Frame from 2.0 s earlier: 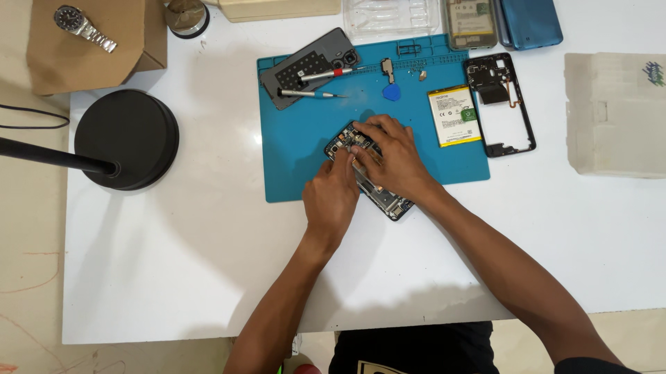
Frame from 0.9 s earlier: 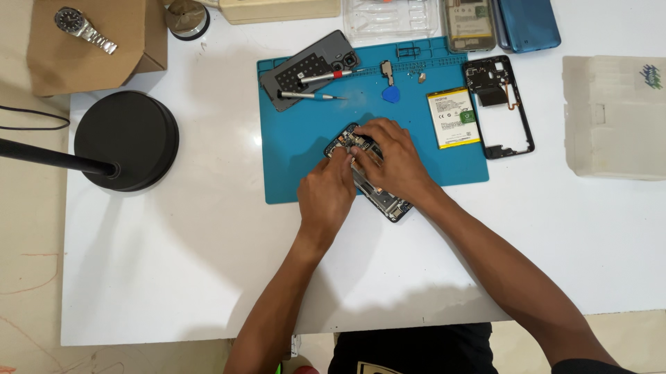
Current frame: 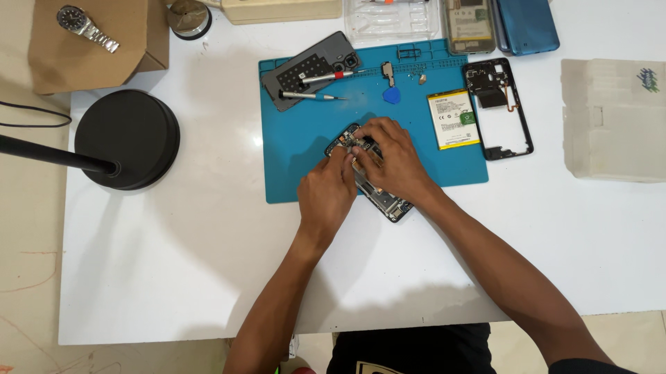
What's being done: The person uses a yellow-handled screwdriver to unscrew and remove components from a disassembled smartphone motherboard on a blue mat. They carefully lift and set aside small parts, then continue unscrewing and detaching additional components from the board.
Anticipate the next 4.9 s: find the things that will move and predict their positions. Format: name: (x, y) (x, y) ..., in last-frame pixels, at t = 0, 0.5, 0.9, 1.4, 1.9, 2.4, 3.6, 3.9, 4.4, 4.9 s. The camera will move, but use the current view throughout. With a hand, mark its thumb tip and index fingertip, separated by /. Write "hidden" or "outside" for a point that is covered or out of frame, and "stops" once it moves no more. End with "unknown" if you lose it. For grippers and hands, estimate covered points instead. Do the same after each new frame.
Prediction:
left hand: (349, 156)/(345, 158) (351, 159)/(347, 155) (350, 159)/(347, 155) (345, 161)/(346, 149) (348, 158)/(346, 160) (350, 156)/(347, 153) (353, 155)/(349, 150) (351, 156)/(347, 148) (351, 154)/(348, 150) (344, 135)/(330, 144)
right hand: (356, 153)/(358, 137) (357, 151)/(359, 135) (357, 151)/(359, 133) (355, 150)/(360, 131) (356, 153)/(367, 126) (356, 153)/(360, 135) (357, 153)/(362, 132) (356, 155)/(361, 132) (356, 153)/(361, 131) (356, 138)/(362, 127)

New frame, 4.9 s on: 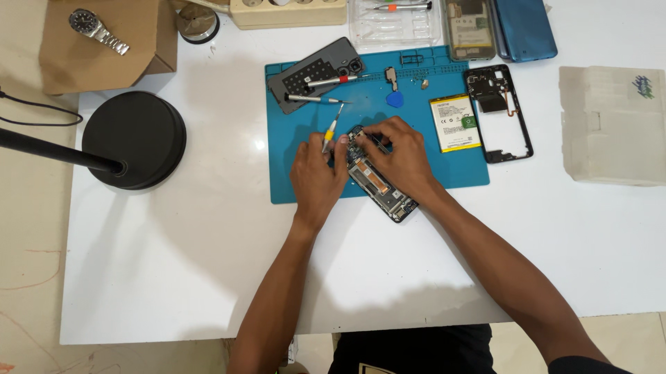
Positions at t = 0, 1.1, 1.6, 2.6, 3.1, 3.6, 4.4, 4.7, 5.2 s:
yellow-handled screwdriver: (331, 131) (340, 132) (341, 132) (338, 131) (334, 131) (327, 129) (313, 133) (327, 145) (315, 138)
small phone camera module: hidden hidden hidden (420, 101) (448, 79) stops
left hand: (347, 139)/(333, 147) (357, 138)/(341, 142) (358, 139)/(341, 142) (352, 133)/(342, 138) (349, 133)/(339, 137) (341, 133)/(335, 133) (320, 138)/(319, 159) (356, 169)/(334, 173) (329, 156)/(322, 159)
right hand: (358, 142)/(364, 131) (364, 134)/(370, 137) (369, 136)/(372, 135) (421, 91)/(420, 89) (441, 79)/(449, 71) (440, 73)/(447, 67) (357, 134)/(361, 129) (369, 137)/(356, 123) (379, 141)/(376, 124)

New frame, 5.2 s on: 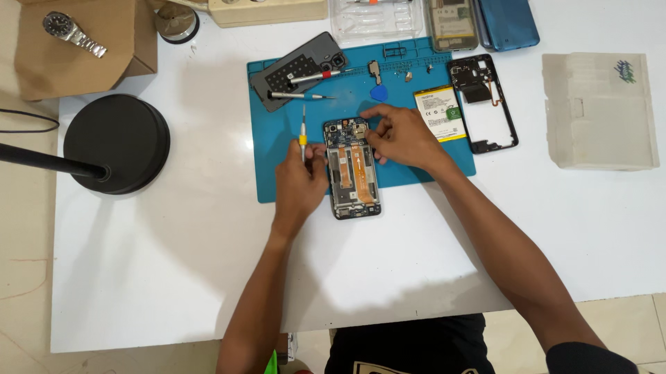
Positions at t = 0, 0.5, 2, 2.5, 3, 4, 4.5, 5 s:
opened smartphone with exposed motherboard: (352, 168) (342, 169) (336, 172) stops
left hand: (318, 152)/(311, 156) (332, 155)/(321, 155) (352, 161)/(344, 148) stops
right hand: (368, 136)/(364, 119) (366, 137)/(370, 127) (359, 147)/(353, 133) stops

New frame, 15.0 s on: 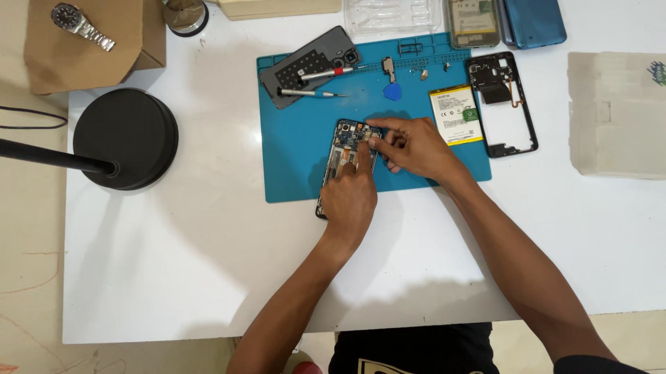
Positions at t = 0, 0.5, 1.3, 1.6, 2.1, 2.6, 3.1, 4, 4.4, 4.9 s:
left hand: (359, 166)/(358, 140) (358, 166)/(357, 140) (360, 164)/(358, 138) (362, 165)/(358, 142) (361, 165)/(361, 139) (359, 165)/(357, 140) (359, 168)/(359, 140) (357, 165)/(358, 136) (358, 166)/(357, 138) (349, 144)/(341, 129)

